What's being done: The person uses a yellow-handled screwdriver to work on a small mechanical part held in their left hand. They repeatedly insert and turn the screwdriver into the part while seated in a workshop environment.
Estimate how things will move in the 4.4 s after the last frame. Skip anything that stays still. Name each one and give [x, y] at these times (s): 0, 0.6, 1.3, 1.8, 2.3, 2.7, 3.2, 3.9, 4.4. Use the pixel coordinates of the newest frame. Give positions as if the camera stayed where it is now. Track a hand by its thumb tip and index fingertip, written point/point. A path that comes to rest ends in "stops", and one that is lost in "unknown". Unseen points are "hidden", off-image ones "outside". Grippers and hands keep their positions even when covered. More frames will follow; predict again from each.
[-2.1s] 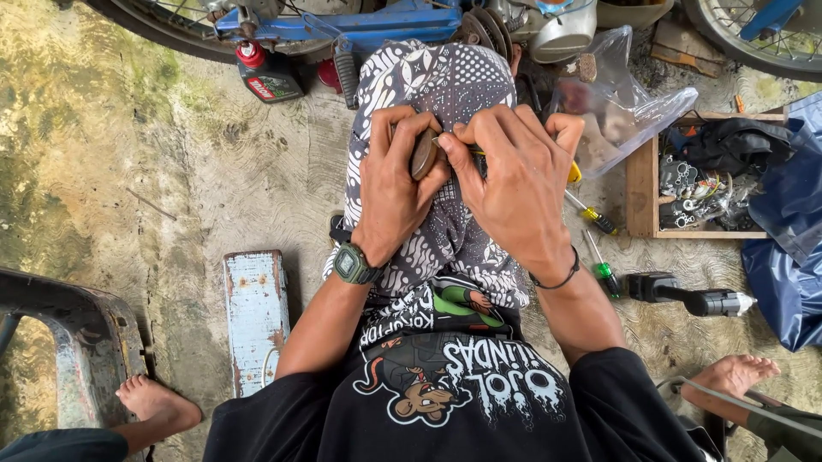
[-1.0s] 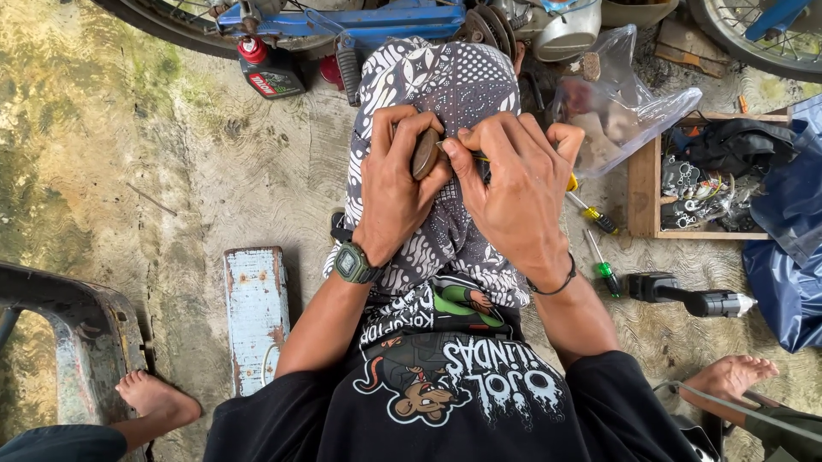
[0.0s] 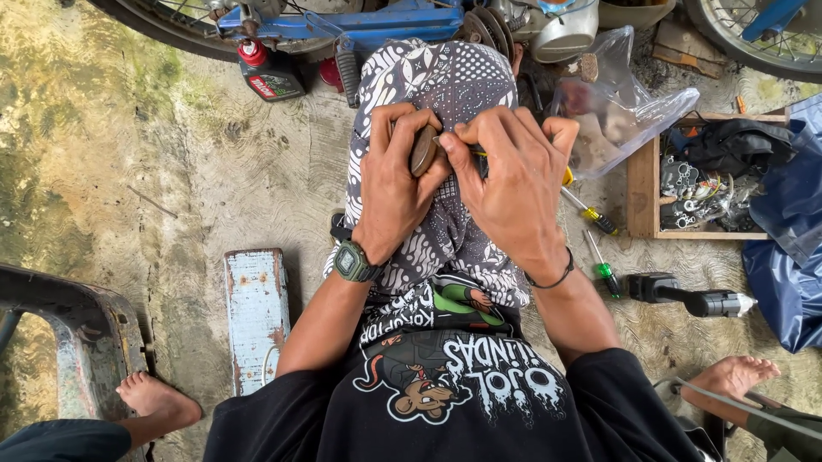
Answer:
brown round mechanical part: [424, 150] [422, 150] [401, 154] [392, 151] stops
yellow-handled tool: [484, 153] [480, 153] [454, 154] [446, 151] [446, 158] [450, 151] [448, 151] stops
left hand: [447, 146]/[435, 121] [445, 146]/[431, 120] [421, 150]/[409, 123] [411, 147]/[398, 121] [413, 145]/[400, 121] [415, 147]/[404, 120] [416, 147]/[404, 121] [415, 154]/[403, 119] [416, 145]/[401, 121]
right hand: [444, 129]/[467, 145] [442, 131]/[463, 145] [415, 135]/[439, 146] [403, 135]/[430, 146] [405, 141]/[428, 153] [407, 131]/[433, 144] [408, 132]/[432, 145] [402, 146]/[428, 159] [406, 136]/[431, 148]

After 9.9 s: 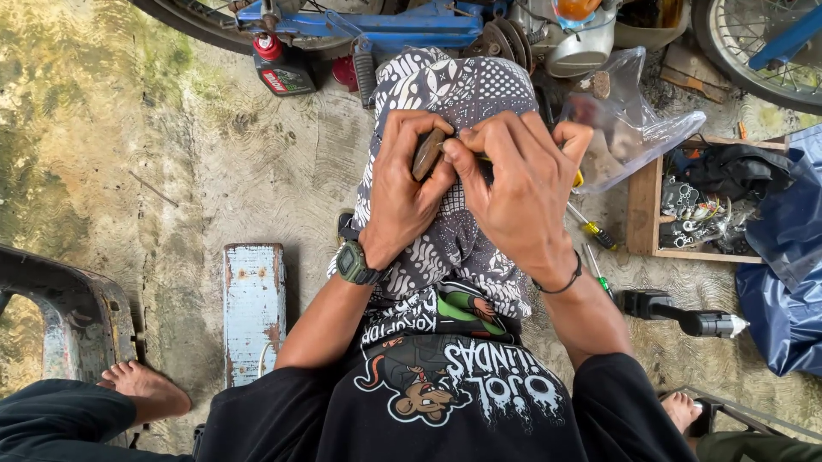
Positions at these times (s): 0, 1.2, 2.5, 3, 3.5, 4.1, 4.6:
brown round mechanical part: [428, 153] [434, 149] [469, 166] [460, 165] [470, 150] [471, 162] [481, 166]
yellow-handled tool: [577, 178] [584, 181] [538, 188] [522, 203] [536, 210] [558, 178] [547, 199]
left hand: [448, 152]/[445, 128] [459, 151]/[452, 125] [466, 167]/[492, 152] [491, 162]/[482, 130] [492, 139]/[486, 106] [506, 159]/[486, 128] [508, 151]/[497, 146]
right hand: [449, 139]/[476, 155] [452, 140]/[477, 160] [525, 165]/[520, 164] [541, 167]/[517, 170] [572, 170]/[544, 166] [557, 182]/[544, 160] [530, 189]/[529, 174]

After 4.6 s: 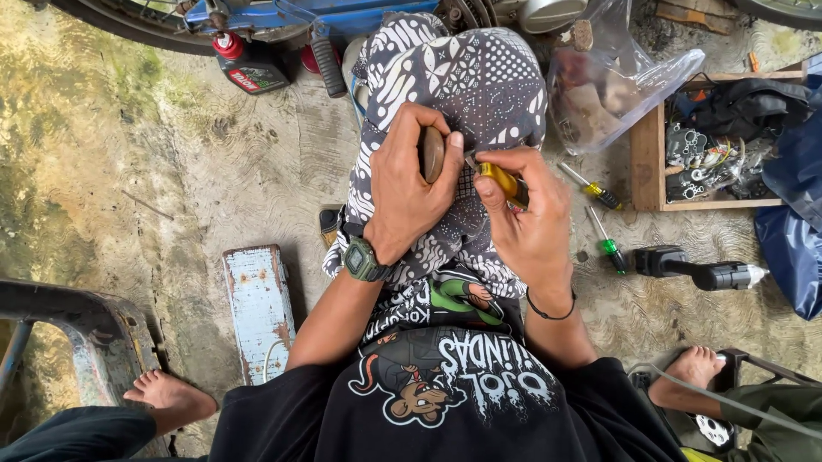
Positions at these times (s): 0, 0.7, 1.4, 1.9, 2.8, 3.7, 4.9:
brown round mechanical part: [432, 154] [406, 161] [423, 151] [428, 172] [417, 147] [412, 143] [418, 148]
yellow-handled tool: [503, 181] [479, 171] [481, 170] [507, 181] [469, 182] [460, 169] [466, 168]
left hand: [457, 134]/[446, 130] [428, 145]/[419, 110] [448, 145]/[429, 90] [452, 155]/[450, 141] [438, 124]/[425, 128] [426, 119]/[414, 128] [435, 122]/[424, 134]
right hand: [484, 172]/[482, 156] [457, 170]/[458, 153] [443, 166]/[465, 159] [494, 163]/[478, 154] [429, 174]/[453, 168] [429, 159]/[447, 161] [431, 157]/[452, 162]

